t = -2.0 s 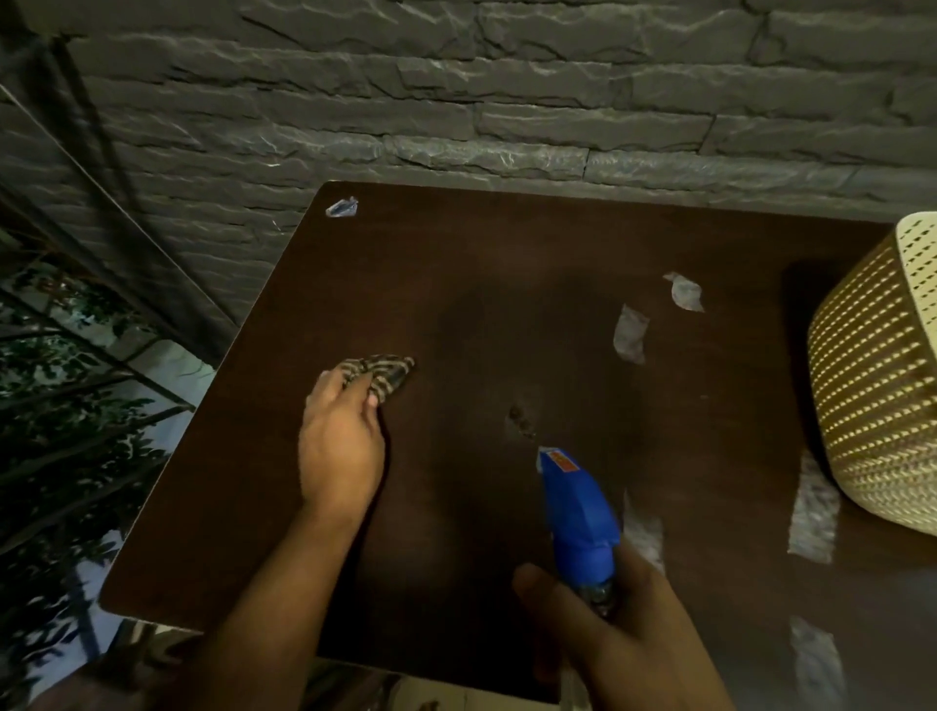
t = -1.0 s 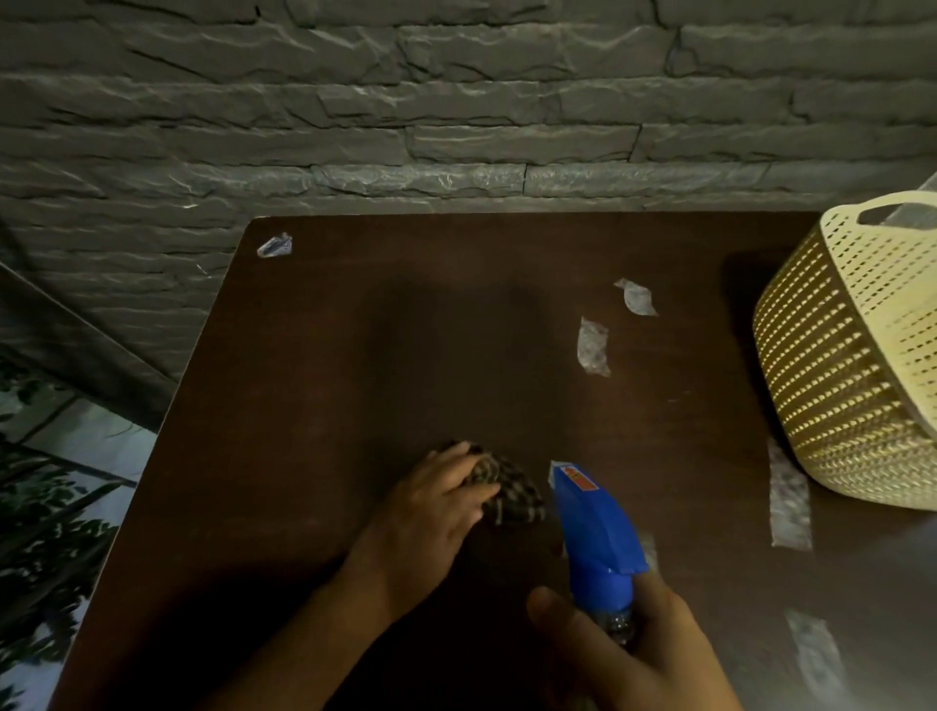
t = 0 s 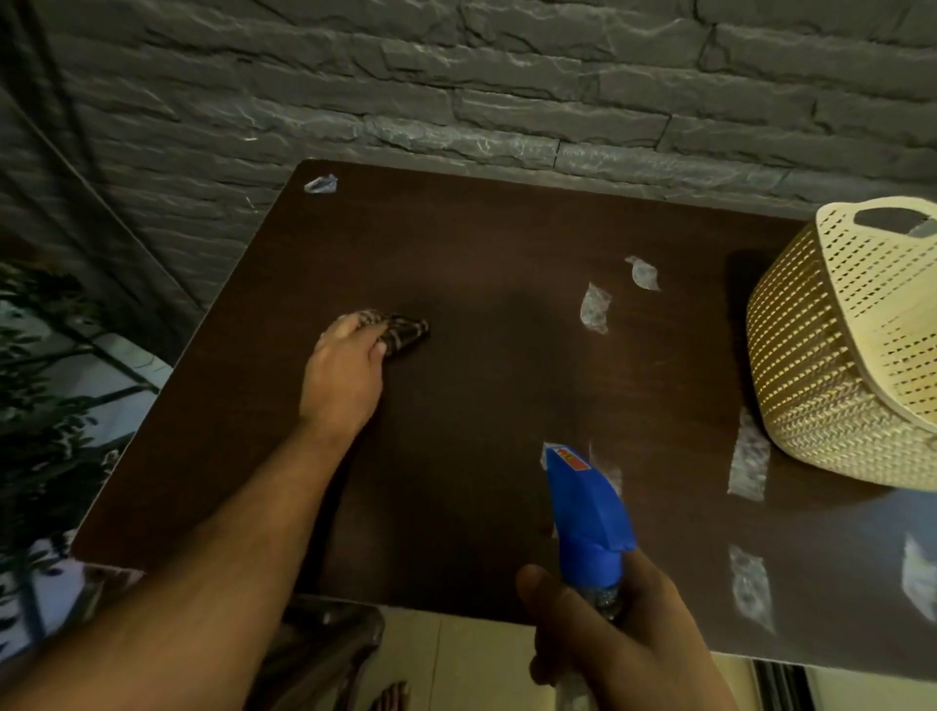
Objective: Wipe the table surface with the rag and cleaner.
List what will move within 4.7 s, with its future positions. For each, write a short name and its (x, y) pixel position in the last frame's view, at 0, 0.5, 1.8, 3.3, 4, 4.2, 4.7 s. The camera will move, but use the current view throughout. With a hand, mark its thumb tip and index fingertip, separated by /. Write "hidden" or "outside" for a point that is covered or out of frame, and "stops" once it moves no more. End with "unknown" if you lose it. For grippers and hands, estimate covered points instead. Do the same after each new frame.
dark checkered rag: (395, 331) (340, 446) (518, 583) (428, 405) (524, 330) (541, 381) (564, 273)
clear spray bottle with blue nozzle: (591, 575) outside (665, 705) (671, 603) (683, 476) (744, 488) (705, 342)
left hand: (381, 345)/(379, 323) (320, 475)/(323, 441) (496, 575)/(528, 548) (408, 422)/(420, 398) (506, 327)/(514, 306) (526, 399)/(533, 384) (549, 270)/(555, 254)
right hand: (521, 599)/(535, 531) outside/(549, 652) outside/(603, 658) (588, 610)/(614, 550) (618, 482)/(641, 442) (662, 482)/(703, 436) (643, 332)/(697, 300)

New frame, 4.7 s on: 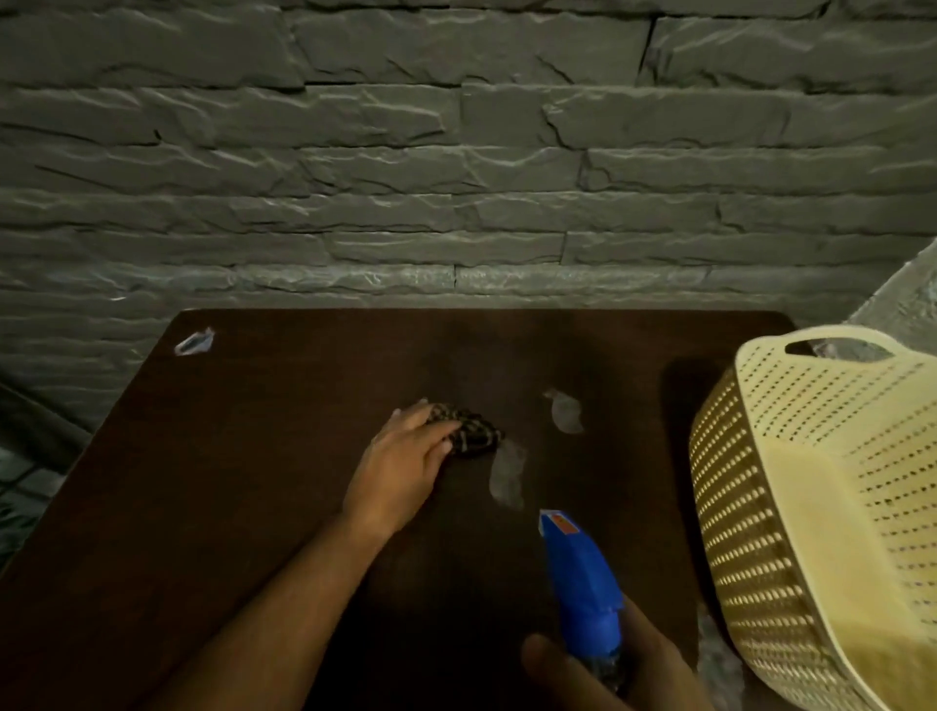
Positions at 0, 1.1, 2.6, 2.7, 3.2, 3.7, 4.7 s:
dark checkered rag: (466, 431) (429, 314) (458, 322) (461, 334) (520, 400) (476, 362) (510, 509)
clear spray bottle with blue nozzle: (591, 633) (587, 364) (573, 442) (564, 452) (567, 522) (574, 544) (582, 547)
left hand: (446, 432)/(455, 407) (418, 325)/(414, 312) (443, 328)/(440, 313) (446, 347)/(447, 335) (500, 402)/(508, 379) (462, 362)/(467, 345) (471, 506)/(499, 486)
right hand: (512, 608)/(577, 557) (534, 364)/(551, 356) (516, 445)/(555, 403) (500, 455)/(538, 416) (494, 513)/(546, 466) (501, 537)/(552, 488) (506, 562)/(547, 501)

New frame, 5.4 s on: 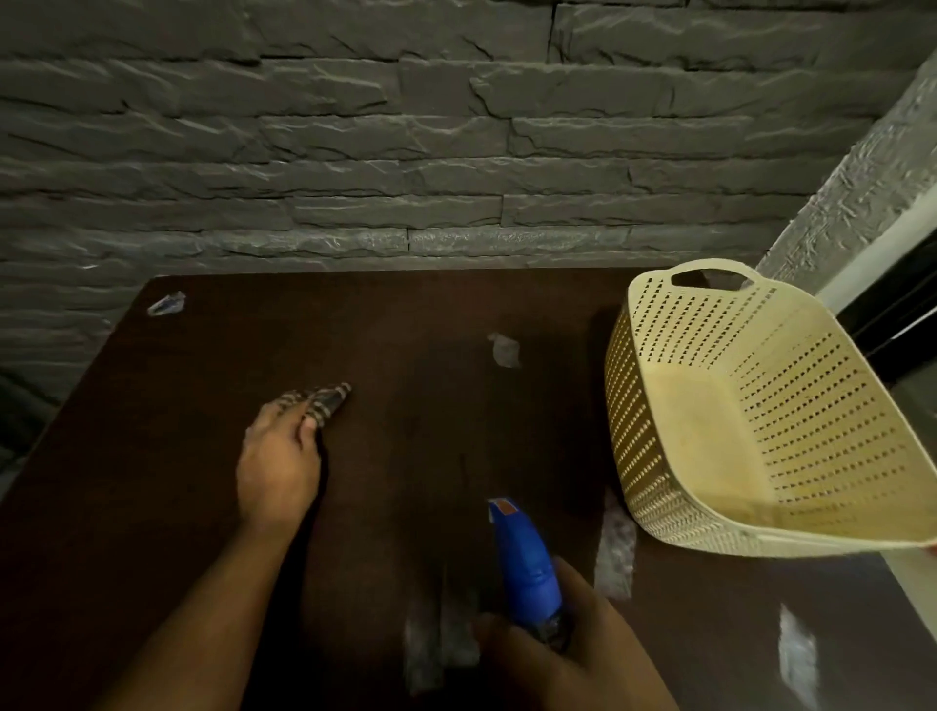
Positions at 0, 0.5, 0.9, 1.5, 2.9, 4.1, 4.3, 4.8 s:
dark checkered rag: (316, 403) (465, 447) (464, 492) (449, 497) (317, 522) outside (459, 707) outside
clear spray bottle with blue nozzle: (536, 598) (547, 678) (498, 679) outside outside outside outside outside
left hand: (298, 428)/(296, 414) (429, 435)/(439, 408) (420, 475)/(442, 453) (435, 522)/(451, 491) (298, 545)/(296, 507) outside/(509, 702) (414, 695)/(441, 647) outside
right hand: (474, 600)/(501, 550) (476, 667)/(521, 596) (422, 668)/(474, 600) outside outside outside outside outside

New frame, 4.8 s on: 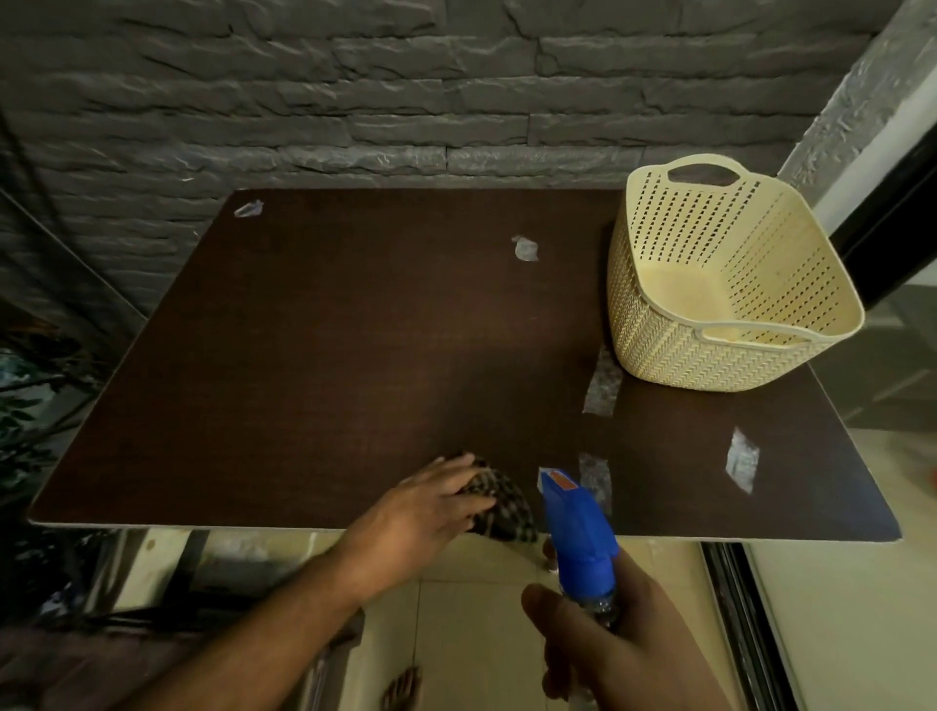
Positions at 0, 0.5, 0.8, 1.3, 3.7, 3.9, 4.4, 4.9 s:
dark checkered rag: (498, 503) (438, 346) (362, 281) (387, 361) hidden hidden hidden hidden
clear spray bottle with blue nozzle: (587, 583) (540, 448) (459, 265) (463, 289) hidden hidden hidden hidden
cream perforated plastic basket: (720, 281) (720, 281) (720, 281) (720, 281) hidden hidden (532, 20) (307, 119)
left hand: (478, 509)/(501, 490) (417, 346)/(430, 325) (345, 286)/(354, 269) (369, 364)/(380, 360) unknown
right hand: (513, 594)/(532, 540) (465, 415)/(509, 361) (381, 223)/(414, 163) (415, 224)/(436, 192) unknown

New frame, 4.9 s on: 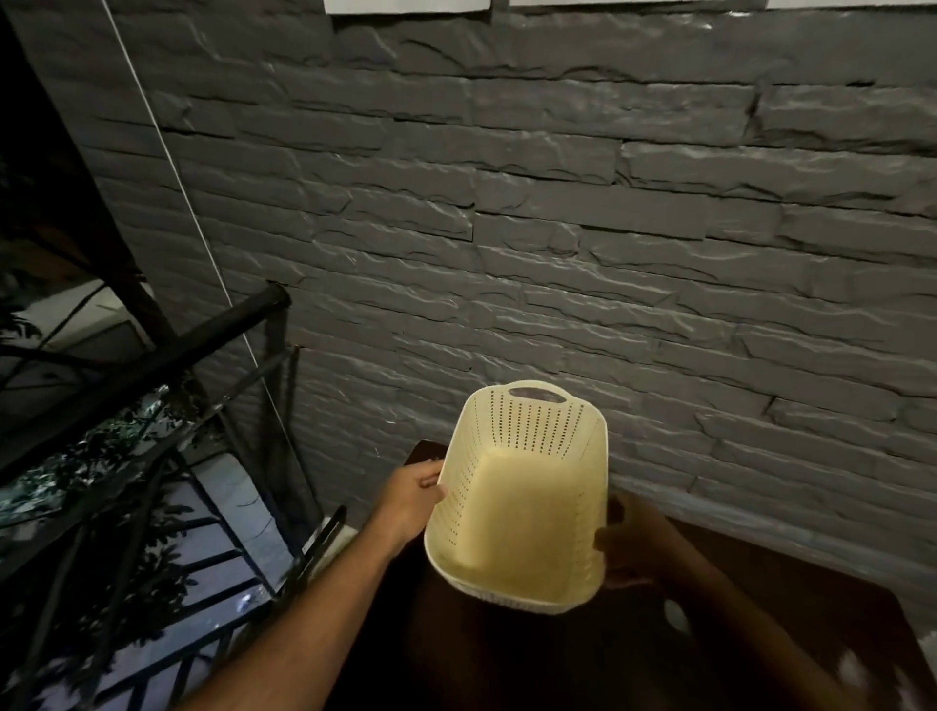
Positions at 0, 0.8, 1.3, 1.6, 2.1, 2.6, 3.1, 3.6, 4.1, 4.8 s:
dark checkered rag: hidden hidden hidden hidden hidden hidden outside outside outside (644, 680)
cream perforated plastic basket: (520, 498) (432, 489) stops
left hand: (441, 492)/(452, 466) (372, 478)/(383, 463) (377, 473)/(388, 458) (377, 471)/(389, 455) (376, 451)/(373, 440) (509, 508)/(508, 476) outside/(624, 662) outside outside (628, 647)/(645, 665)
right hand: (589, 543)/(596, 501) (478, 525)/(485, 508) (480, 520)/(479, 513) (479, 516)/(481, 508) (481, 509)/(507, 493) (578, 504)/(591, 478) outside/(890, 709) outside outside outside

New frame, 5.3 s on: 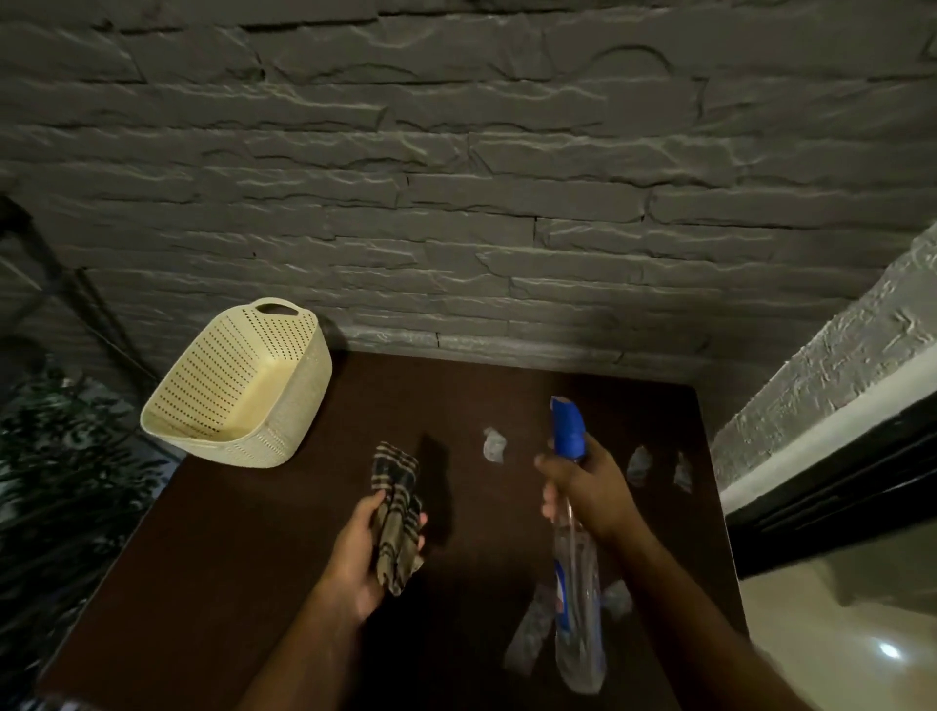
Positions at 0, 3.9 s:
dark checkered rag: (395, 516) (557, 453)
clear spray bottle with blue nozzle: (574, 550) (615, 523)
left hand: (389, 493)/(420, 508) (543, 468)/(550, 451)
right hand: (535, 460)/(545, 448) (565, 492)/(573, 492)

